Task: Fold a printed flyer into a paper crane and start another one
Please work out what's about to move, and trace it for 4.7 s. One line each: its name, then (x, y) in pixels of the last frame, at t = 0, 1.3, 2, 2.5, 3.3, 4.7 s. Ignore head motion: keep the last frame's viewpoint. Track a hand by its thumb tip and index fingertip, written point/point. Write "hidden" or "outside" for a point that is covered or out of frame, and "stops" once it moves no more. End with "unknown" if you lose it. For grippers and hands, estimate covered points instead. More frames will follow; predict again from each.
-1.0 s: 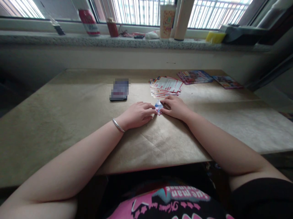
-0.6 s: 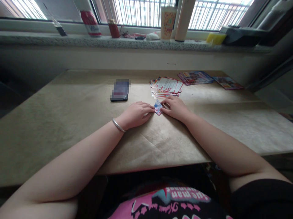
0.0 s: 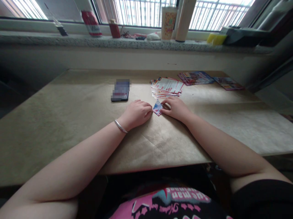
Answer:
left hand: (152, 112)/(152, 113) (151, 111)/(150, 108) (152, 110)/(151, 107) (153, 109)/(152, 110) (151, 111)/(154, 112) (150, 112)/(153, 114)
right hand: (161, 110)/(161, 106) (157, 111)/(156, 105) (159, 110)/(160, 108) (159, 108)/(158, 109) (161, 110)/(155, 111) (159, 111)/(160, 108)

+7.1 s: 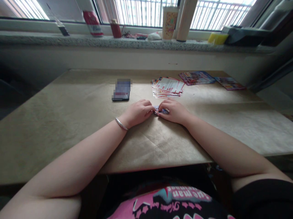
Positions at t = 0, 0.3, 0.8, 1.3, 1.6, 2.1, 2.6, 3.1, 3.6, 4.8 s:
left hand: (152, 111)/(154, 112) (153, 112)/(155, 112) (151, 108)/(151, 108) (152, 108)/(149, 106) (152, 108)/(151, 105) (151, 109)/(150, 109) (150, 110)/(152, 110) (150, 111)/(153, 112) (148, 111)/(151, 113) (155, 121)/(161, 113)
right hand: (158, 114)/(159, 113) (161, 109)/(159, 110) (159, 108)/(158, 111) (158, 110)/(158, 109) (157, 110)/(157, 106) (158, 109)/(157, 108) (159, 109)/(156, 110) (158, 110)/(155, 111) (162, 109)/(156, 112) (162, 109)/(159, 105)

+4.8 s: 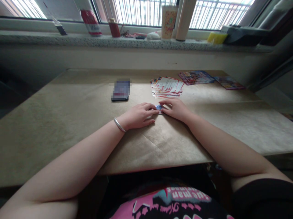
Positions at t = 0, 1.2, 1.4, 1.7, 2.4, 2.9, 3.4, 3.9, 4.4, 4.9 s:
left hand: (154, 121)/(160, 113) (154, 114)/(155, 113) (154, 114)/(155, 113) (153, 112)/(153, 113) (156, 110)/(153, 111) (155, 109)/(154, 110) (155, 109)/(152, 110) (155, 108)/(153, 109) (154, 108)/(153, 109) (152, 111)/(156, 111)
right hand: (161, 109)/(159, 105) (159, 111)/(158, 112) (159, 112)/(157, 112) (158, 112)/(157, 112) (158, 110)/(159, 111) (159, 109)/(162, 111) stops

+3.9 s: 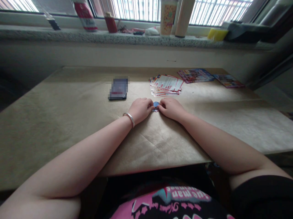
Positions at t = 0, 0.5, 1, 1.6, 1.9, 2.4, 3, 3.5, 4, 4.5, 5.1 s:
left hand: (154, 108)/(151, 108) (152, 108)/(152, 108) (151, 110)/(155, 111) (152, 110)/(154, 110) (151, 111)/(154, 111) (152, 111)/(154, 111) (151, 111)/(155, 112) (152, 112)/(154, 112) (150, 112)/(151, 113) (148, 111)/(147, 113) (148, 110)/(147, 110)
right hand: (158, 106)/(161, 110) (157, 107)/(161, 110) (157, 107)/(161, 110) (159, 109)/(157, 109) (159, 108)/(158, 109) (160, 108)/(158, 109) (160, 108)/(158, 109) (161, 110)/(159, 111) (164, 109)/(159, 111) (165, 109)/(160, 111) (167, 107)/(161, 109)

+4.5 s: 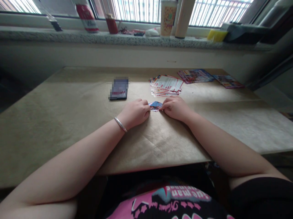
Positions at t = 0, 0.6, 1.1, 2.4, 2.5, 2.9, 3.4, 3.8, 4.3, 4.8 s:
left hand: (148, 111)/(147, 112) (148, 109)/(147, 110) (152, 112)/(154, 109) (152, 112)/(153, 113) (152, 112)/(152, 113) (150, 111)/(150, 113) (151, 113)/(151, 113) (153, 112)/(151, 113) stops
right hand: (164, 109)/(160, 111) (166, 107)/(160, 109) (160, 112)/(155, 112) (157, 113)/(156, 113) (157, 113)/(156, 113) (156, 114)/(155, 112) (155, 112)/(157, 113) (156, 113)/(156, 113) (156, 111)/(156, 113) (158, 109)/(158, 110)

